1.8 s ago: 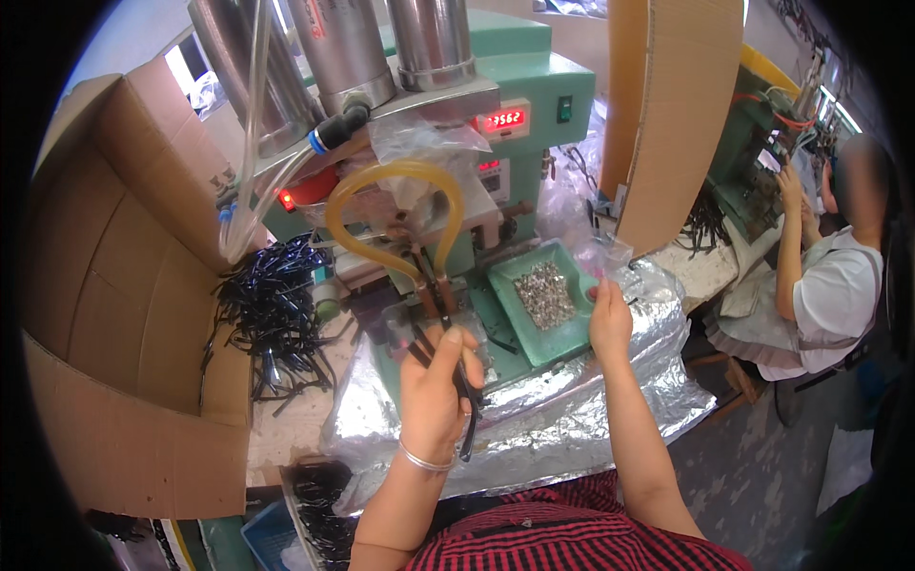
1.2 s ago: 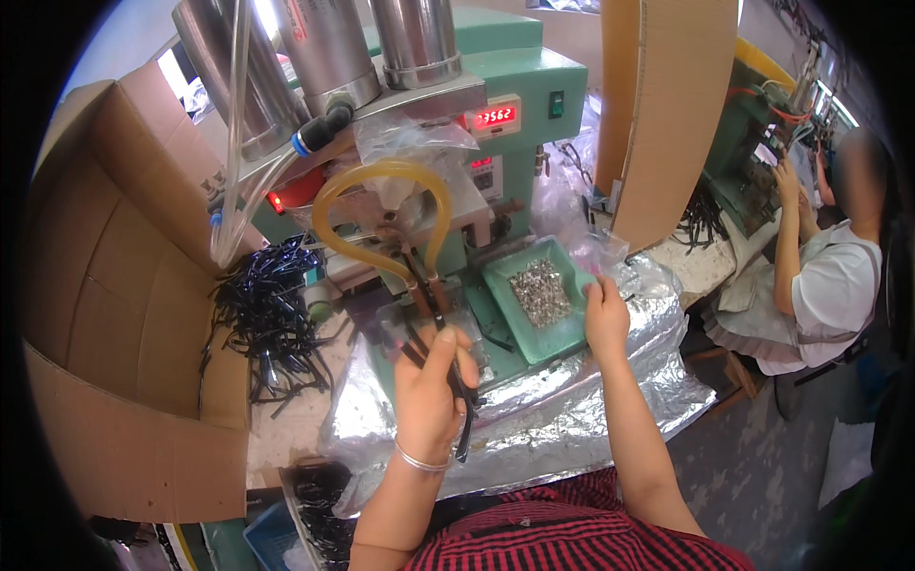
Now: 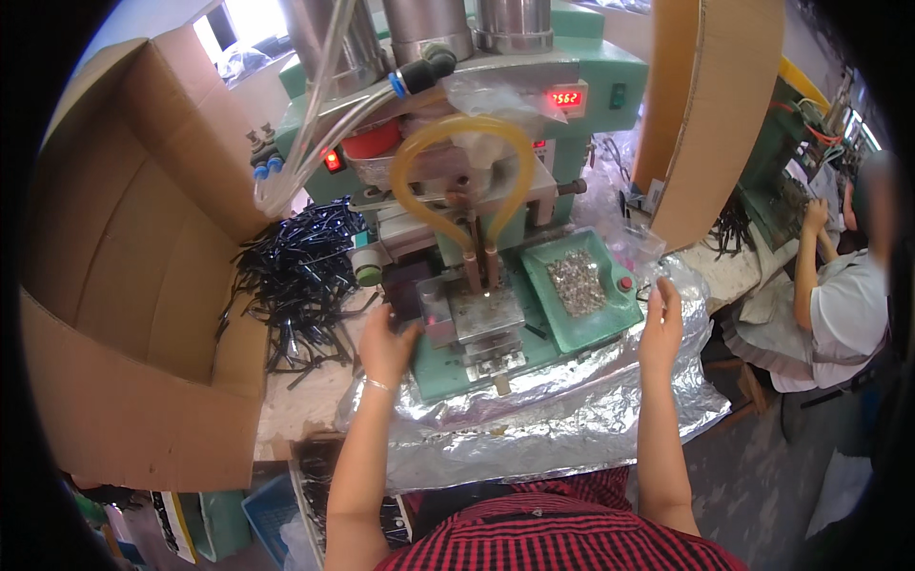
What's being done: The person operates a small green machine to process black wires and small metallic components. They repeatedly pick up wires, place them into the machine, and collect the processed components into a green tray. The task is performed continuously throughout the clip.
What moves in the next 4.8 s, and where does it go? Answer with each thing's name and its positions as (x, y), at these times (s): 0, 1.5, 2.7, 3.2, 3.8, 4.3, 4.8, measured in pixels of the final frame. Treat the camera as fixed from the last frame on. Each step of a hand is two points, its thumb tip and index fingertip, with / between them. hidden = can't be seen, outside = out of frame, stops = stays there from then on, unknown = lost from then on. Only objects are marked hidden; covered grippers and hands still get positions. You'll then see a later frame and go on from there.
bunch of black plastic strips: (402, 303) (235, 393) (320, 293) (321, 296) (311, 334) hidden hidden
single black plastic strip: hidden hidden (522, 375) (504, 365) (500, 356) (484, 351) (483, 346)
left hand: (415, 324)/(392, 307) (268, 350)/(267, 354) (373, 271)/(313, 237) (375, 267)/(320, 234) (295, 296)/(281, 273) (334, 318)/(327, 314) (353, 328)/(347, 326)
right hand: (654, 292)/(659, 279) (641, 381)/(627, 375) (507, 330)/(483, 352) (494, 318)/(471, 340) (494, 322)/(467, 343) (500, 334)/(472, 357) (492, 337)/(466, 355)

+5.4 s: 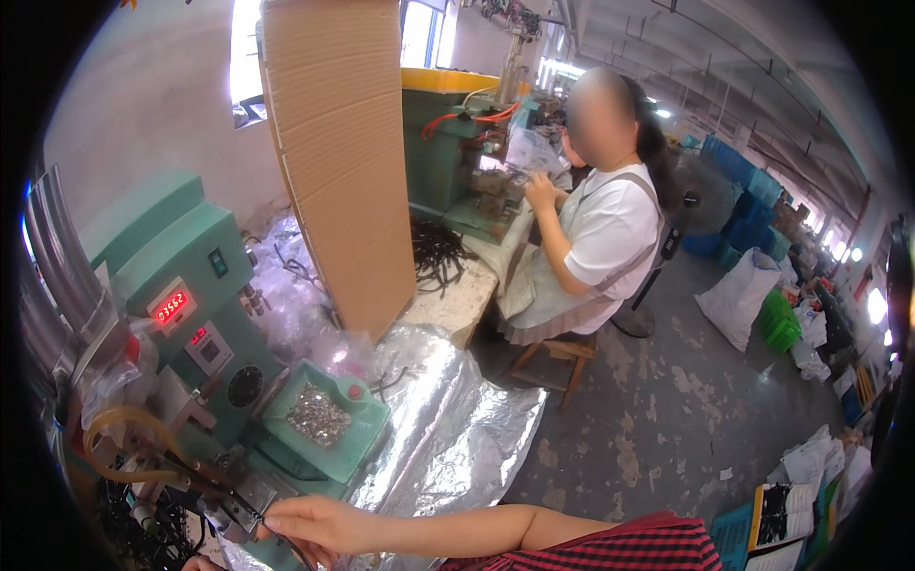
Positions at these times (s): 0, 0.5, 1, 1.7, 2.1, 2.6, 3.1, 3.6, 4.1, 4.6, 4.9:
bunch of black plastic strips: hidden outside (262, 535) stops
left hand: (205, 558)/(200, 556) (246, 561)/(264, 553) (243, 502)/(268, 486) (247, 496)/(266, 496) stops
right hand: (272, 517)/(268, 536) (331, 443)/(317, 445) (359, 376)/(359, 365) stops

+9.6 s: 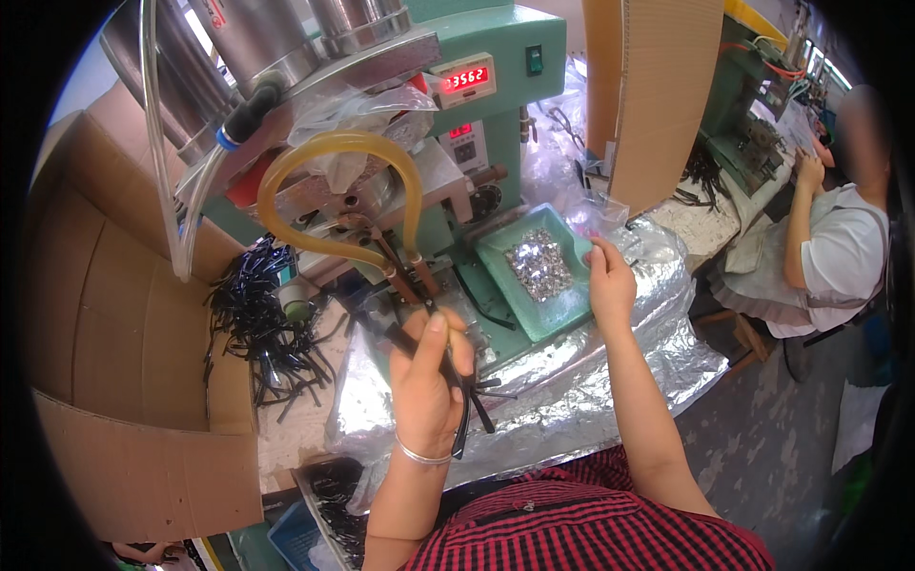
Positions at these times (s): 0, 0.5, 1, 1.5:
left hand: (435, 316)/(457, 327) (435, 315)/(457, 326) (414, 321)/(430, 326) (417, 318)/(432, 329)

